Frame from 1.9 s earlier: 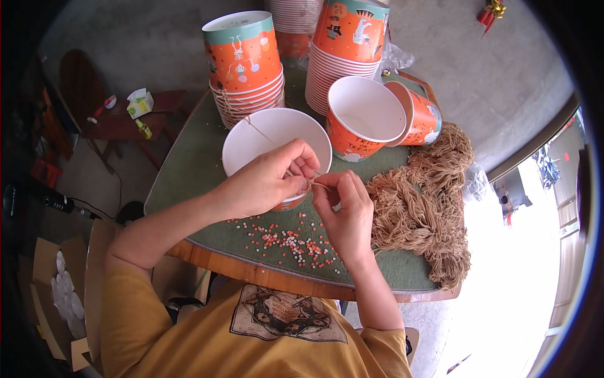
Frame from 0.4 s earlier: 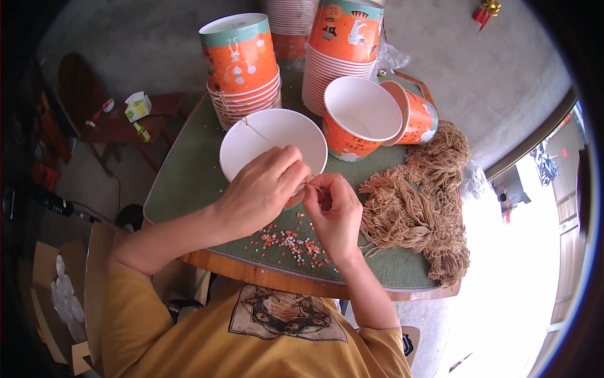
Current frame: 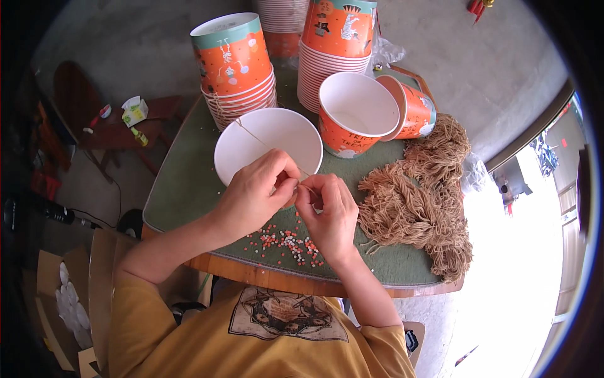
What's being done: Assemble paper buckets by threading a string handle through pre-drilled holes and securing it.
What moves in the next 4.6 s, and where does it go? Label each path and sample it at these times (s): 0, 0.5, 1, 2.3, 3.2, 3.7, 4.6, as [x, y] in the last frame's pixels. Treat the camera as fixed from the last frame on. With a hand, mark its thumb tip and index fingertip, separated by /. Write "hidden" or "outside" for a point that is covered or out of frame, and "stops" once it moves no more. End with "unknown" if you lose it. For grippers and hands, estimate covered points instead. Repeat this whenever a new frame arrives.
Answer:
piece of tan twine: [263, 143] [262, 139] [262, 140] [264, 141] [291, 168] [281, 154] hidden
left hand: [291, 181]/[289, 176] [299, 176]/[295, 164] [304, 177]/[298, 159] [296, 179]/[300, 173] [286, 215]/[286, 200] [283, 196]/[288, 191] [228, 167]/[219, 129]
right hand: [299, 192]/[309, 188] [309, 181]/[314, 183] [314, 188]/[320, 178] [315, 193]/[319, 194] [300, 221]/[297, 212] [295, 226]/[288, 219] [310, 118]/[313, 120]

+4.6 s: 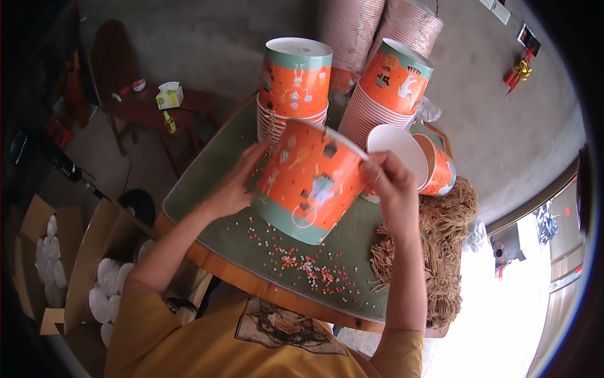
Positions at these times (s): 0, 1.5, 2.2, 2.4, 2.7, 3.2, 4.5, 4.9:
orange paper bucket: [309, 181] [296, 75] stops
orange paper bucket: [396, 153] [396, 153] [368, 181] [361, 186] [360, 187] [349, 188] [350, 192] [351, 192]
piece of tan twine: hidden hidden hidden hidden [381, 282] [339, 235] [344, 229] [344, 227]
left hand: [266, 184]/[268, 147] [254, 91]/[246, 71] [343, 201]/[348, 193] [333, 217]/[342, 203] [313, 202]/[333, 191] [321, 210]/[328, 202] [332, 220]/[351, 210] [333, 224]/[347, 210]
right hand: [362, 164]/[362, 165] [372, 120]/[369, 113] [415, 264]/[415, 258] [395, 280]/[393, 272] [383, 283]/[383, 278] [335, 240]/[338, 244] [342, 233]/[346, 238] [343, 232]/[345, 237]

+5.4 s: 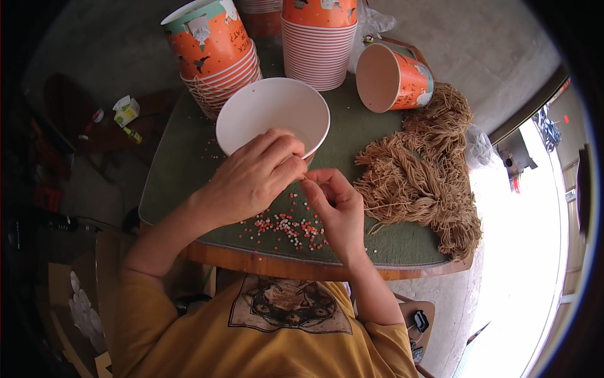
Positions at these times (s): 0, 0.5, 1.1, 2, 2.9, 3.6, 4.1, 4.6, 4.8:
orange paper bucket: [274, 124] [276, 126] [275, 127] [274, 130] [266, 128] [269, 129] [270, 130] [272, 135] [268, 135]
piece of tan twine: [307, 178] [306, 168] [308, 163] [309, 155] [299, 144] [327, 140] [325, 143] [310, 152] [316, 149]
left hand: [295, 179]/[297, 169] [288, 169]/[289, 150] [294, 169]/[303, 148] [297, 133]/[295, 131] [313, 140]/[312, 141] [320, 145]/[315, 152] [317, 145]/[314, 148] [312, 141]/[317, 141] [309, 144]/[313, 140]
right hand: [306, 184]/[307, 186] [305, 169]/[309, 176] [305, 170]/[313, 173] [321, 156]/[328, 152] [310, 137]/[303, 137] [329, 146]/[334, 146] [330, 141]/[332, 142] [315, 161]/[318, 157] [330, 155]/[328, 146]

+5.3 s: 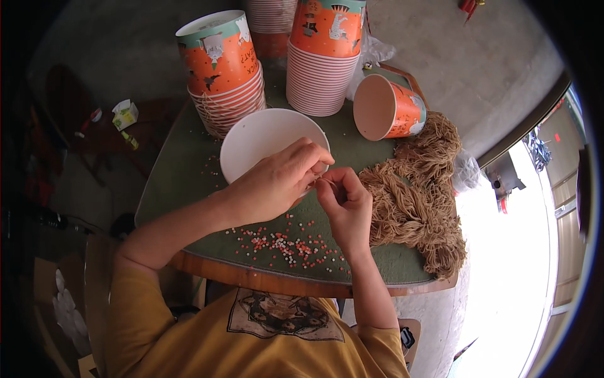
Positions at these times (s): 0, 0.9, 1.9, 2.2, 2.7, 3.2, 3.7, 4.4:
orange paper bucket: [275, 156] [271, 156] [273, 156] [273, 155] [273, 156] [274, 155] [272, 151] [279, 139]
piece of tan twine: [319, 178] [310, 181] [315, 181] [315, 179] [315, 188] [304, 203] [282, 226] [276, 221]
left hand: [313, 178]/[321, 166] [303, 176]/[303, 171] [306, 181]/[315, 154] [309, 181]/[318, 156] [304, 180]/[306, 172] [292, 201]/[296, 194] [286, 202]/[293, 206] [269, 189]/[272, 188]
right hand: [317, 183]/[323, 183] [308, 188]/[318, 186] [318, 184]/[325, 180] [315, 187]/[321, 182] [321, 190]/[319, 193] [306, 211]/[297, 219] [276, 245]/[278, 246] [279, 252]/[274, 243]

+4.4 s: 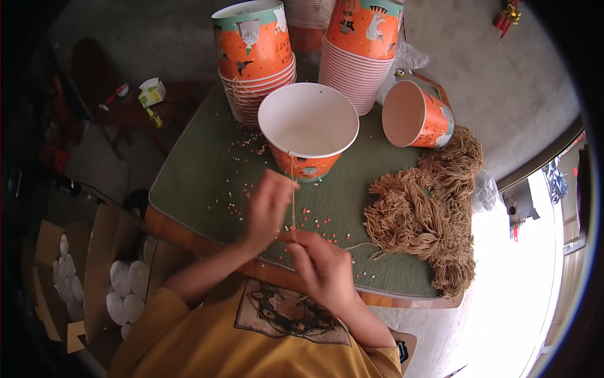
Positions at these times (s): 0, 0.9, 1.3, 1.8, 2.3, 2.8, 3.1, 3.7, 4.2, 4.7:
orange paper bucket: [308, 130] [285, 161] stops
piece of tan twine: [293, 213] [334, 167] [335, 177] [332, 166] [331, 162] [327, 160] [322, 160] [328, 183] [322, 161] [332, 170]
left hand: [291, 180]/[294, 180] [282, 205]/[272, 179] [316, 238]/[311, 235] [291, 225]/[291, 218] [285, 209]/[290, 198] [288, 188]/[285, 184] [304, 192]/[301, 197] [320, 178]/[321, 182] [324, 188]/[321, 192] [329, 179]/[326, 188]
right hand: [292, 245]/[288, 235] [375, 174]/[369, 163] [359, 200]/[354, 189] [312, 232]/[319, 231] [314, 220]/[323, 223] [308, 208]/[315, 211] [308, 204]/[313, 209] [329, 199]/[329, 199] [331, 167]/[335, 159] [331, 194]/[341, 190]

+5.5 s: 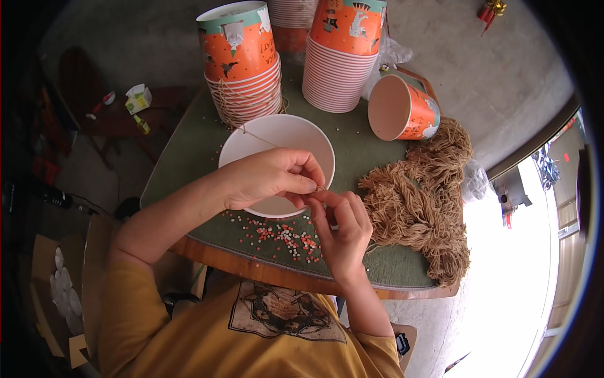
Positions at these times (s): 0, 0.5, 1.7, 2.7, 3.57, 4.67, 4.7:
left hand: [317, 184]/[321, 185] [309, 186]/[312, 181] [306, 200]/[309, 195] [303, 197]/[305, 189] [307, 195]/[310, 175] [311, 196]/[318, 179] [310, 195]/[317, 180]

